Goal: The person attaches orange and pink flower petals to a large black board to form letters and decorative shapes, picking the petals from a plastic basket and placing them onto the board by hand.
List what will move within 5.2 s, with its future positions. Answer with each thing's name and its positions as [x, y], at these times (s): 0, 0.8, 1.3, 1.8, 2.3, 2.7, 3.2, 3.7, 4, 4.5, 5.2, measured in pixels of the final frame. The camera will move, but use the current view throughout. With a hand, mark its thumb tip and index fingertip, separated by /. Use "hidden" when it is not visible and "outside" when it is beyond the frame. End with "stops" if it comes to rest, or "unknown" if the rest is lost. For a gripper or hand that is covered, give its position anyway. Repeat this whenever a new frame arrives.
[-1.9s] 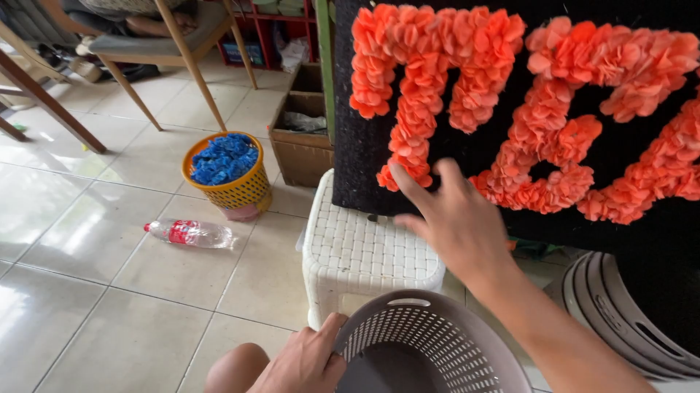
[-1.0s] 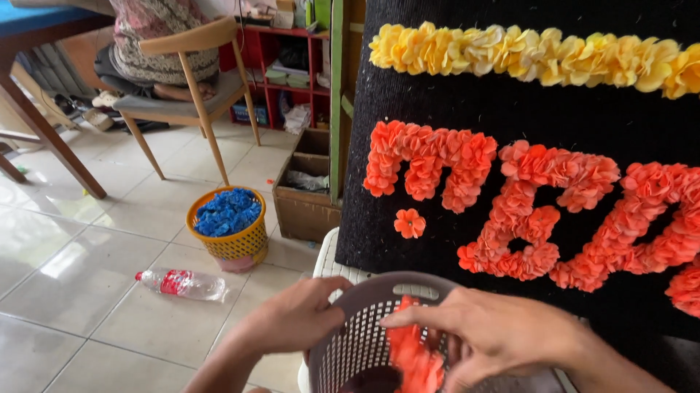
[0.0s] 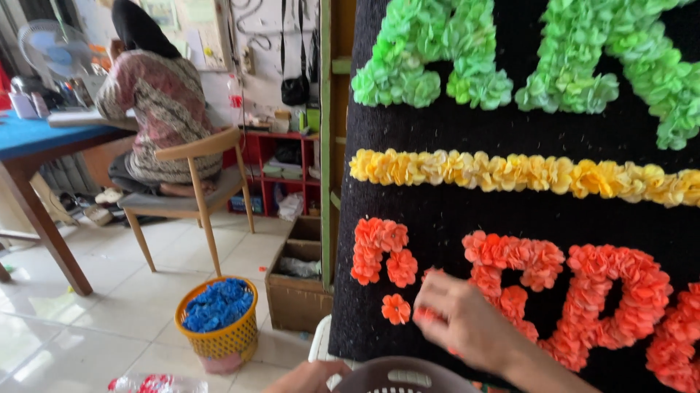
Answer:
gray-brown perforated plastic basket: [402, 380] outside outside [412, 391] [416, 391] outside outside outside outside outside outside
left hand: [350, 383]/[351, 380] outside/[366, 392] [340, 391]/[359, 385] [331, 361]/[354, 358] [335, 355]/[357, 358] [359, 352]/[378, 357] [359, 356]/[375, 359] [364, 367]/[380, 371] [367, 371]/[382, 373] [368, 369]/[385, 369] [393, 357]/[409, 360]
right hand: [417, 327]/[420, 331] [413, 299]/[412, 259] [380, 294]/[386, 281] [387, 213]/[377, 220] [358, 253]/[363, 254] [431, 237]/[446, 201] [413, 314]/[420, 275] [407, 349]/[404, 289] [427, 372]/[406, 344] [421, 326]/[414, 320] [463, 359]/[478, 376]

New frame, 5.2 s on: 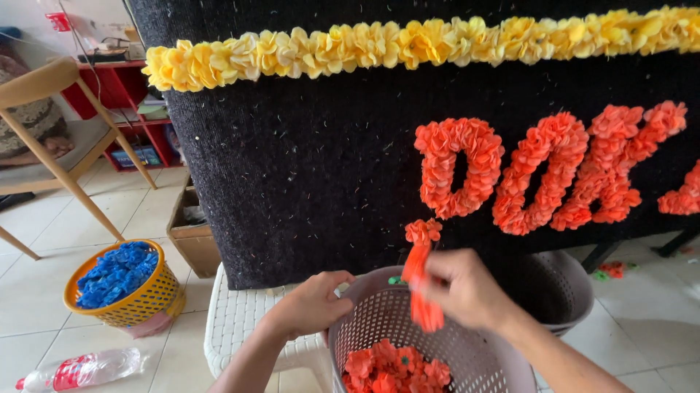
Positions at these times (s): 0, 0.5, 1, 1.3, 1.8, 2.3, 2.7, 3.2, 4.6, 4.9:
gray-brown perforated plastic basket: [429, 343] [412, 334] [449, 337] [439, 348] [428, 353] [441, 344] [428, 344] [442, 350] [469, 365] [492, 376]
bunch of orange artificial flowers: [392, 370] [382, 356] [416, 361] [413, 371] [407, 376] [410, 374] [413, 372] [416, 370] [451, 384] [466, 384]
left hand: [347, 300]/[363, 296] [333, 288]/[347, 279] [411, 191]/[373, 155] [443, 138]/[411, 164] [421, 251]/[401, 203] [424, 350]/[431, 343] [424, 268]/[430, 273] [524, 168]/[493, 164] [478, 210]/[469, 215] [495, 364]/[526, 298]
right hand: [413, 283]/[429, 295] [410, 317]/[389, 274] [490, 314]/[486, 294] [490, 336]/[488, 337] [467, 342]/[467, 336] [462, 337]/[465, 333] [469, 335]/[476, 336] [478, 334]/[473, 319] [502, 331]/[508, 341] [526, 336]/[531, 346]

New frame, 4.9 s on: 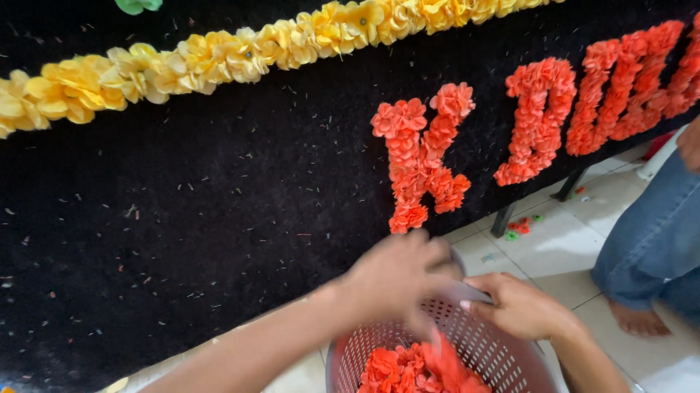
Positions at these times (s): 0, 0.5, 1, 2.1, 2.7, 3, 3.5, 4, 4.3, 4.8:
gray-brown perforated plastic basket: [440, 355] [477, 345] [484, 341] [489, 328] [493, 337] [522, 336] [562, 325] [555, 324] [544, 347] [520, 357]
bunch of orange artificial flowers: [418, 371] [451, 364] [460, 360] hidden [460, 358] [477, 352] [509, 338] [508, 330] [510, 352] [516, 371]
left hand: [431, 347]/[447, 272] [448, 285]/[449, 290] [433, 220]/[429, 227] [470, 352]/[447, 348] [447, 152]/[451, 152] [508, 236]/[497, 190] [520, 74]/[517, 89] [582, 189]/[571, 191] [535, 234]/[540, 204] [543, 288]/[544, 289]
right hand: [461, 306]/[468, 313] [508, 315]/[510, 325] [502, 321]/[502, 334] [483, 309]/[488, 322] [518, 302]/[525, 314] [541, 292]/[548, 308] [603, 281]/[597, 299] [598, 275]/[589, 284] [593, 300]/[589, 310] [603, 352]/[617, 364]

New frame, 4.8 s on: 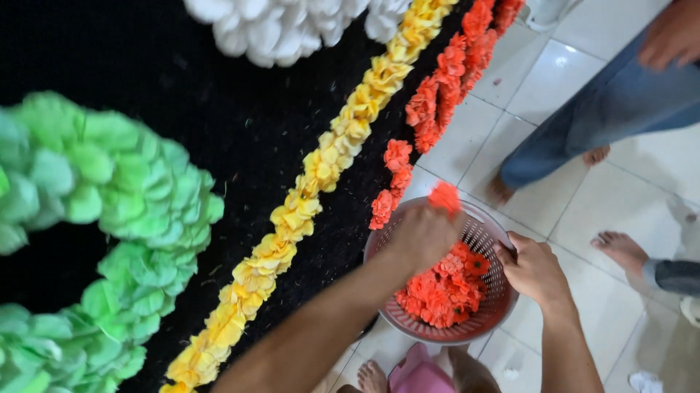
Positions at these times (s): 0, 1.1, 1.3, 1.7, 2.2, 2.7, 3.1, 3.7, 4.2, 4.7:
gray-brown perforated plastic basket: [443, 273] [440, 245] [437, 243] [445, 230] [445, 232] [444, 225] [440, 234] [435, 223] [438, 219] [444, 214]
bunch of orange artificial flowers: [443, 287] [444, 243] [447, 244] [451, 230] [445, 230] [447, 225] [446, 234] [442, 224] [447, 221] [449, 217]
left hand: [446, 224]/[447, 223] [397, 216]/[394, 212] [419, 247]/[435, 219] [439, 223]/[430, 204] [406, 167]/[402, 170] [440, 169]/[438, 146] [409, 179]/[406, 181] [417, 193]/[415, 185] [421, 220]/[414, 203] [415, 164]/[406, 165]
right hand: [498, 250]/[507, 243] [500, 253]/[496, 255] [495, 251]/[494, 254] [504, 242]/[502, 245] [500, 247]/[500, 254] [501, 243]/[499, 246] [491, 249]/[491, 250] [489, 229]/[489, 233] [493, 229]/[491, 234] [499, 229]/[497, 233]

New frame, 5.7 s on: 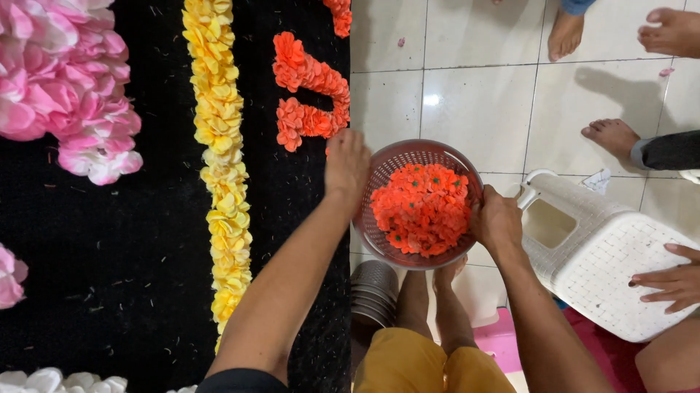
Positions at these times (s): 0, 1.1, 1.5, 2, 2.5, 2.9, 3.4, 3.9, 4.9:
gray-brown perforated plastic basket: [418, 204] [431, 187] [430, 186] [437, 175] [422, 174] [419, 169] [420, 166] [414, 156] [443, 151]
bunch of orange artificial flowers: [421, 209] [438, 187] [435, 187] [438, 180] [427, 177] [426, 173] [425, 167] [416, 159] [445, 155]
left hand: [362, 175]/[364, 154] [457, 185]/[437, 176] [358, 116]/[351, 118] [393, 133]/[378, 103] [396, 179]/[379, 144] [387, 170]/[376, 169] [303, 70]/[299, 75] [367, 214]/[351, 192] [387, 116]/[382, 119]
right hand: [480, 205]/[483, 205] [498, 191]/[500, 196] [498, 192]/[499, 196] [500, 181]/[501, 184] [487, 177]/[489, 179] [482, 170]/[483, 173] [490, 164]/[489, 171] [479, 158]/[481, 162] [504, 160]/[504, 163]

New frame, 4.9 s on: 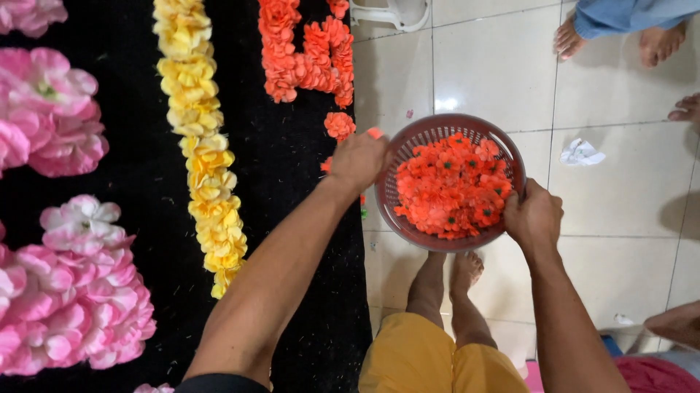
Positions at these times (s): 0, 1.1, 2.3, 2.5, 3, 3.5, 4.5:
gray-brown perforated plastic basket: [450, 182] [445, 159] [442, 153] [436, 150] [441, 141] [432, 153] [427, 151]
bunch of orange artificial flowers: [452, 186] [445, 162] [446, 159] [432, 159] [440, 148] [432, 158] [430, 153]
left hand: [388, 155]/[385, 155] [353, 130]/[350, 114] [387, 173]/[396, 136] [361, 157]/[363, 147] [368, 187]/[374, 196] [324, 255]/[335, 230] [394, 192]/[368, 199]
right hand: [514, 192]/[515, 192] [513, 175]/[512, 175] [502, 163]/[502, 164] [501, 157]/[500, 155] [512, 156]/[511, 159] [503, 165]/[498, 161] [499, 154]/[493, 159]

